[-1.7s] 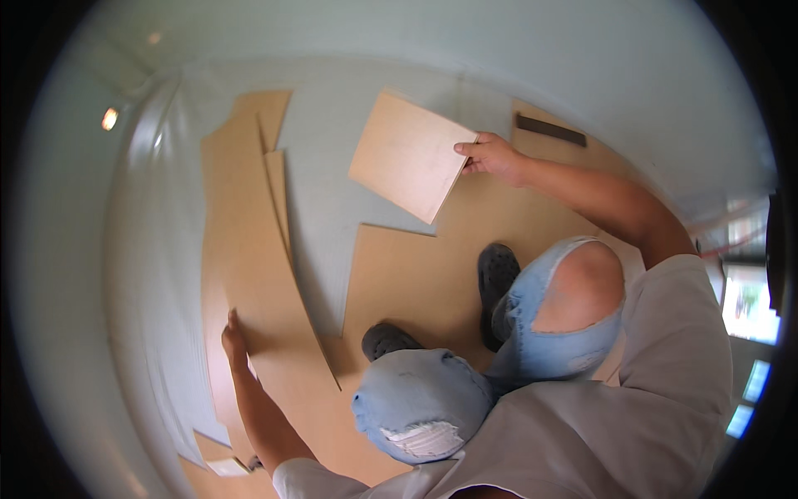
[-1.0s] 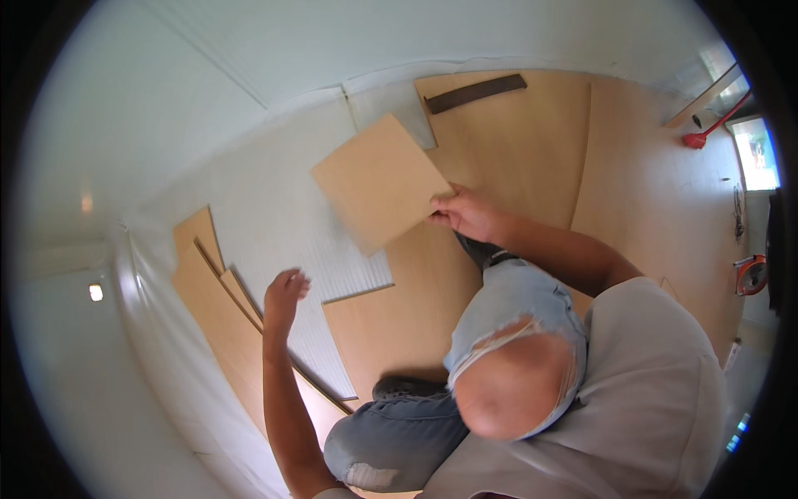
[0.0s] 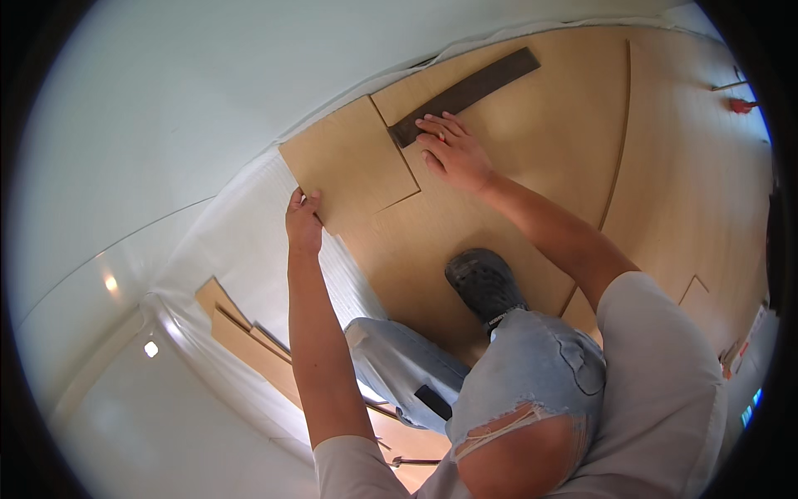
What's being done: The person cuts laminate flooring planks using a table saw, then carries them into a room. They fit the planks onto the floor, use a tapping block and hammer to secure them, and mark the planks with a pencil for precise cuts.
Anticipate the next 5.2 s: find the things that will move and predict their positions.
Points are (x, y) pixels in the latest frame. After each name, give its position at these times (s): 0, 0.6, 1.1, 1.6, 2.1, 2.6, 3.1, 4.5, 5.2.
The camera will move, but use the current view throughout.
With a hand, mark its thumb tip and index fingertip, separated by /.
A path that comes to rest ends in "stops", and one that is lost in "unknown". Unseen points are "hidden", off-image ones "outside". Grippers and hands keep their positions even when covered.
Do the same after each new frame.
red pencil: (440, 135) (442, 137) (445, 136) (443, 138) (442, 140) (445, 143) (447, 143) (447, 142) (465, 93)
left hand: (317, 190)/(316, 180) (316, 189)/(315, 180) (316, 188)/(316, 179) (318, 190)/(315, 182) (321, 189)/(321, 184) (325, 190)/(326, 188) (327, 189)/(318, 202) (332, 181)/(317, 197) (334, 177)/(318, 198)
right hand: (430, 151)/(426, 140) (436, 150)/(428, 141) (437, 148)/(428, 141) (436, 150)/(428, 142) (434, 153)/(426, 142) (436, 156)/(428, 143) (437, 156)/(428, 142) (437, 157)/(428, 141) (464, 114)/(445, 96)

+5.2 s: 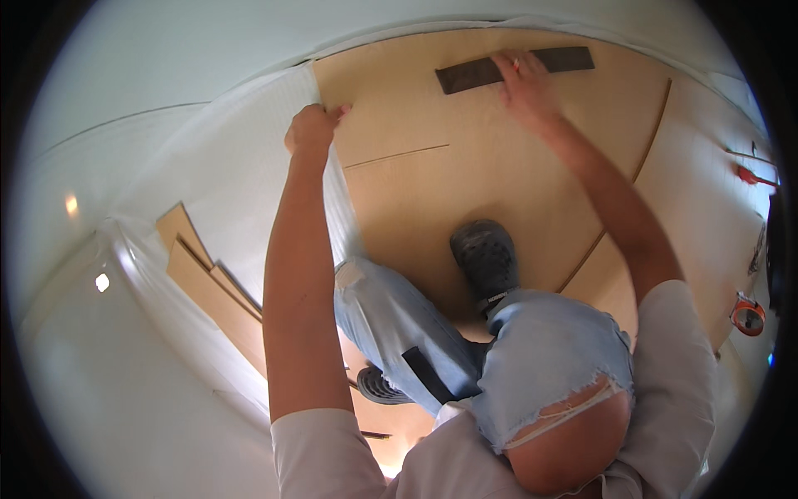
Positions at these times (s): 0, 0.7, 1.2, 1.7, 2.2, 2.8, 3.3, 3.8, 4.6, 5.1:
dark metal pull bar: (514, 67) (416, 155) (383, 130) (377, 133) (386, 131) stops
claw hammer: hidden hidden hidden hidden hidden hidden (359, 430) (359, 430) (359, 430) (380, 427)
red pencil: (516, 64) hidden hidden hidden hidden (483, 98) hidden hidden hidden hidden
left hand: (349, 110)/(325, 129) (355, 159)/(335, 153) (358, 160)/(338, 156) (357, 161)/(338, 154) (352, 160)/(336, 154) (339, 154)/(330, 155) (305, 357)/(310, 358) (451, 392)/(451, 394) (390, 411)/(379, 427) (403, 407)/(402, 412)
right hand: (508, 83)/(497, 59) (418, 184)/(413, 181) (393, 155)/(388, 154) (386, 144)/(376, 149) (393, 154)/(380, 148) (466, 109)/(456, 95) (475, 85)/(466, 74) (462, 111)/(451, 97) (407, 287)/(398, 275) (395, 323)/(391, 312)

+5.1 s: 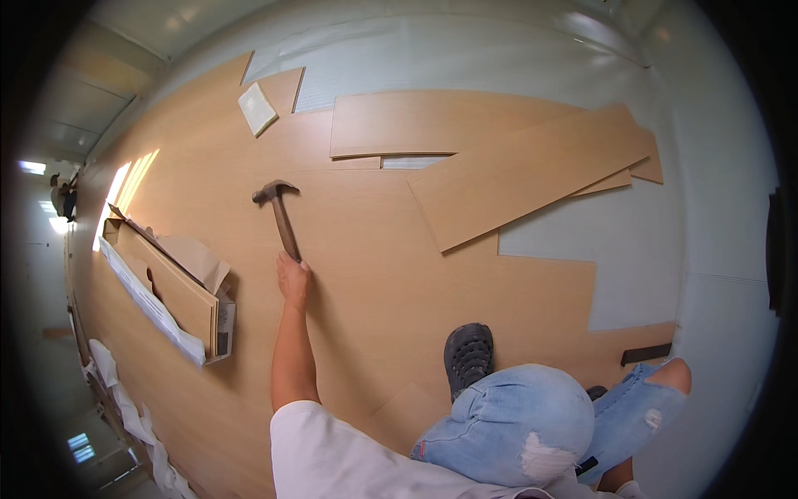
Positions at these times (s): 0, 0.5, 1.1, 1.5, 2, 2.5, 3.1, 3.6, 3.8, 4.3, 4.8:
claw hammer: (283, 222) (352, 258) (685, 361) (644, 425) (646, 395) (648, 386) (641, 388) stops
left hand: (302, 260)/(290, 255) (346, 266)/(347, 266) (659, 370)/(664, 355) (665, 327)/(663, 318) (647, 342)/(651, 321) stops
right hand: (576, 344)/(574, 336) (612, 380)/(604, 374) (688, 356)/(681, 346) (626, 412)/(623, 412) (626, 389)/(632, 382) (628, 382)/(635, 372) (620, 383)/(624, 373) stops

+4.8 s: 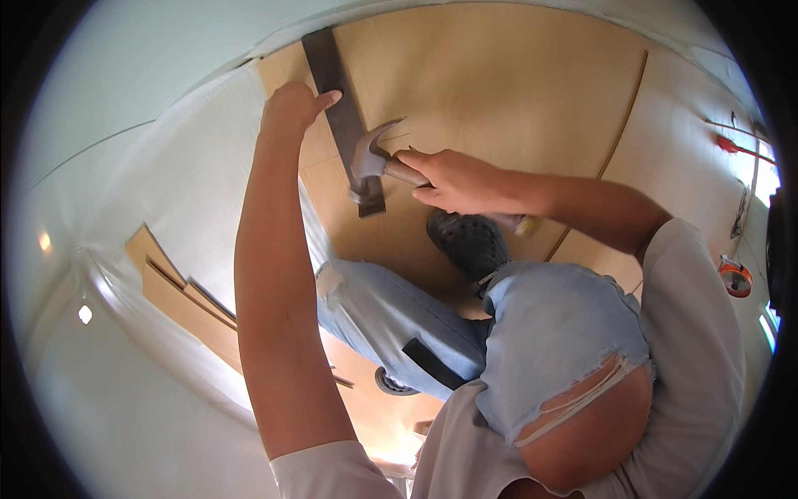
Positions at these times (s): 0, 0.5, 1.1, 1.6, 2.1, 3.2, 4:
dark metal pull bar: (345, 124) (348, 122) (363, 116) (366, 117) (369, 116) (324, 106) (323, 105)
claw hammer: (424, 180) (429, 191) (445, 186) (444, 176) (447, 195) (489, 179) (508, 155)
left hand: (339, 97)/(300, 121) (352, 72)/(312, 85) (366, 66)/(328, 75) (370, 66)/(332, 76) (373, 65)/(334, 74) (376, 180)/(361, 147) (364, 158)/(345, 128)
right hand: (423, 195)/(407, 169) (431, 201)/(417, 178) (445, 192)/(424, 165) (445, 189)/(424, 163) (446, 205)/(434, 180) (487, 195)/(483, 165) (505, 168)/(505, 139)

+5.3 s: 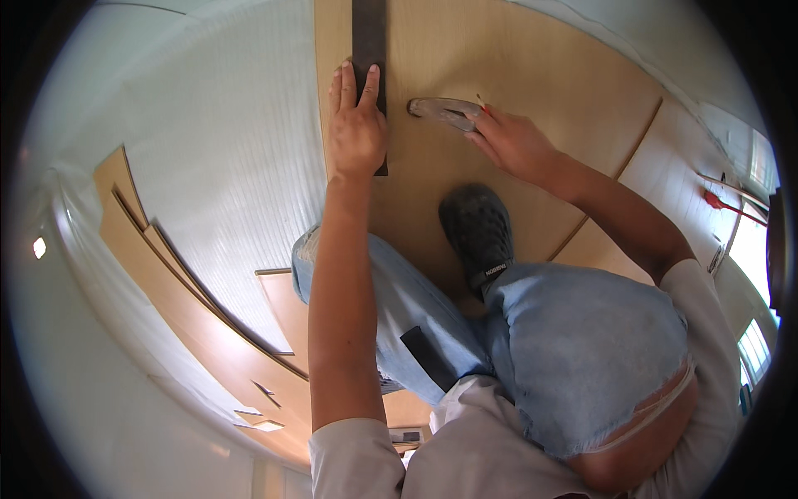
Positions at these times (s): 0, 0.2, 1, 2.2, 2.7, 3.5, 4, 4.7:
claw hammer: (480, 127) (506, 126) (525, 136) (484, 126) (503, 124) (550, 148) (547, 146) (544, 145)
red pencil: (480, 101) (491, 105) (529, 121) hidden hidden (568, 133) (563, 132) (560, 130)
left hand: (370, 105)/(375, 70) (377, 113)/(375, 77) (432, 158)/(434, 111) (394, 157)/(358, 113) (397, 157)/(358, 115) (464, 163)/(422, 111) (499, 190)/(471, 136) (485, 171)/(453, 117)
right hand: (474, 140)/(471, 117) (499, 141)/(499, 117) (511, 152)/(510, 129) (472, 135)/(474, 119) (489, 134)/(490, 116) (535, 150)/(547, 135) stops

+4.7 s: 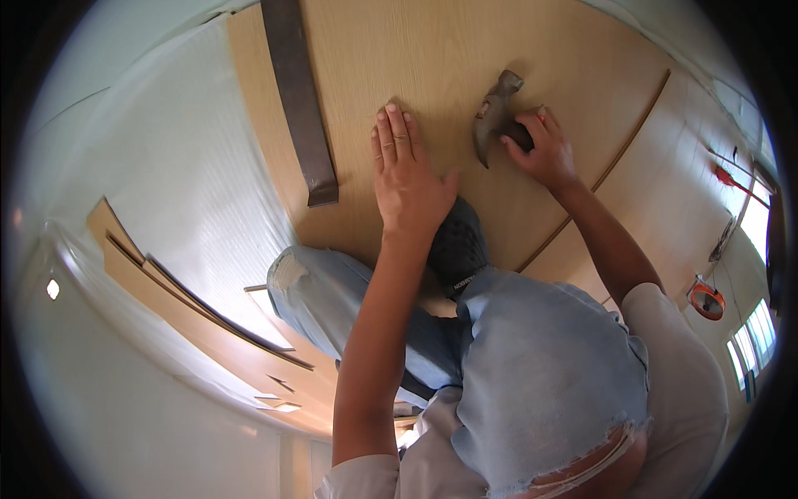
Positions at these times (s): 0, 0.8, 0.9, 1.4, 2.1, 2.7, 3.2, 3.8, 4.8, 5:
claw hammer: (520, 137) (522, 126) (521, 122) (525, 101) (503, 148) stops
medium laminate plank: (193, 302) (193, 302) (193, 302) (193, 302) (187, 307) (199, 367) (229, 427) (188, 282) (202, 191) (207, 189)
red pencil: (542, 115) hidden hidden hidden (500, 107) (361, 135) (238, 247) hidden (284, 122) (280, 117)
left hand: (452, 171)/(408, 118) (254, 365)/(232, 355) (266, 368)/(248, 362) (283, 339)/(283, 326) (246, 330)/(244, 326) (263, 389)/(257, 380) (228, 470)/(221, 459) (167, 268)/(184, 260) (201, 203)/(209, 217) (201, 201)/(208, 216)
right hand: (507, 136)/(519, 119) (511, 115)/(519, 96) (512, 112)/(521, 93) (520, 96)/(527, 76) (481, 142)/(475, 117) (364, 164)/(350, 154) (257, 272)/(248, 267) (237, 261)/(249, 243) (277, 164)/(279, 134) (277, 160)/(278, 135)

